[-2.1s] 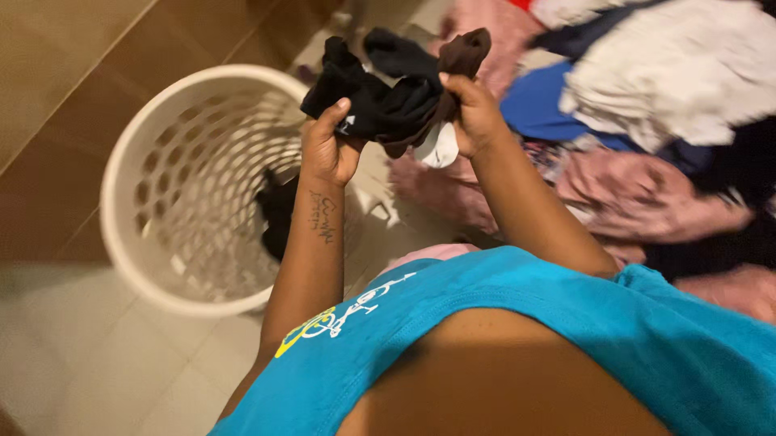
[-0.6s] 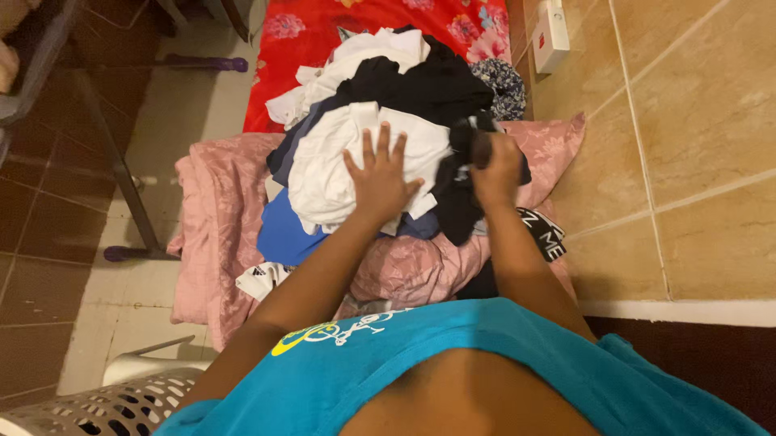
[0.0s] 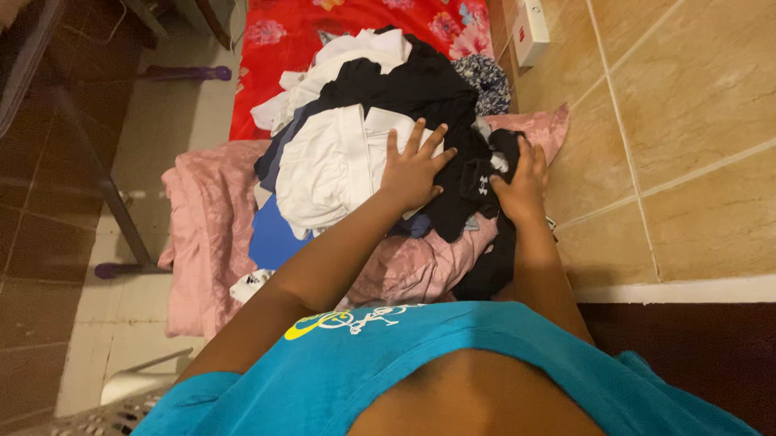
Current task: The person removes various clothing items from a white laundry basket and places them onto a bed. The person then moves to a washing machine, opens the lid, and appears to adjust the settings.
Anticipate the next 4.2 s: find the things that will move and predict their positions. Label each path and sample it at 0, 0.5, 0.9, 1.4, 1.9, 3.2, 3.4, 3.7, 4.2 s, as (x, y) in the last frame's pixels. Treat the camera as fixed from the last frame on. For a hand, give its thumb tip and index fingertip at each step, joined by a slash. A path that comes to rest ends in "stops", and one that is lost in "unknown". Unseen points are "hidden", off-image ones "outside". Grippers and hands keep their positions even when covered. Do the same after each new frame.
bunch of black, brown and white socks: (491, 179) (511, 164) stops
left hand: (441, 195)/(455, 152) (289, 209)/(274, 179) outside/(41, 421) outside outside outside outside outside outside
right hand: (491, 182)/(523, 141) (339, 195)/(330, 166) outside outside outside outside outside outside outside

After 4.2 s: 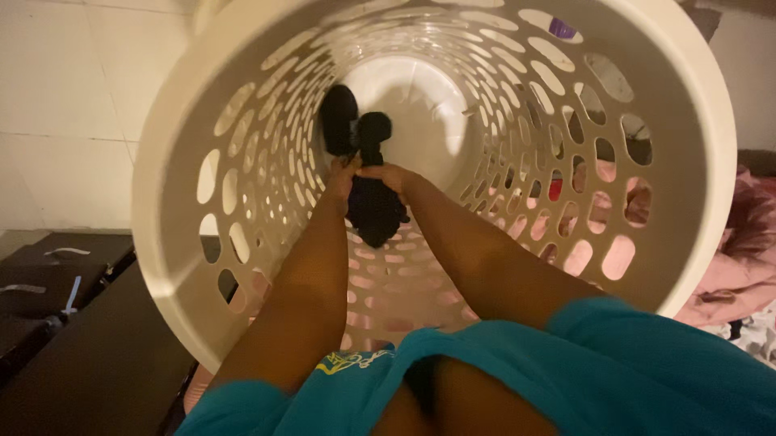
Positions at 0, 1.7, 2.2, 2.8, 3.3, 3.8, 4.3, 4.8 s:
white laundry basket: (424, 163) (424, 163) (424, 163) (424, 163) (375, 149) (374, 133) (347, 242) (399, 213)
bunch of black socks: (373, 194) outside outside outside outside outside outside outside
left hand: (364, 157)/(349, 148) outside outside outside outside/(578, 428) (473, 377)/(486, 336) (506, 220)/(506, 190) (466, 263)/(458, 237)

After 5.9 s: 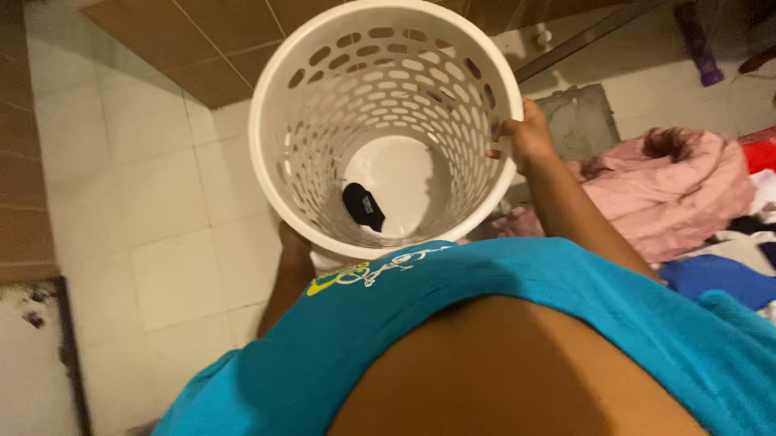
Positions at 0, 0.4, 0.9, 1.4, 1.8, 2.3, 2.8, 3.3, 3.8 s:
white laundry basket: (386, 133) (354, 82) (292, 15) (274, 9) outside outside hidden hidden hidden
left hand: (301, 202)/(300, 208) (265, 148)/(274, 155) outside/(153, 8) (211, 9)/outside (441, 59)/(459, 51) (610, 148)/(620, 145) (737, 48)/(744, 43) outside outside
right hand: (499, 129)/(506, 101) (442, 51)/(452, 31) outside (358, 17)/(375, 13) (455, 135)/(459, 129) (606, 145)/(618, 121) (745, 31)/(753, 22) outside outside

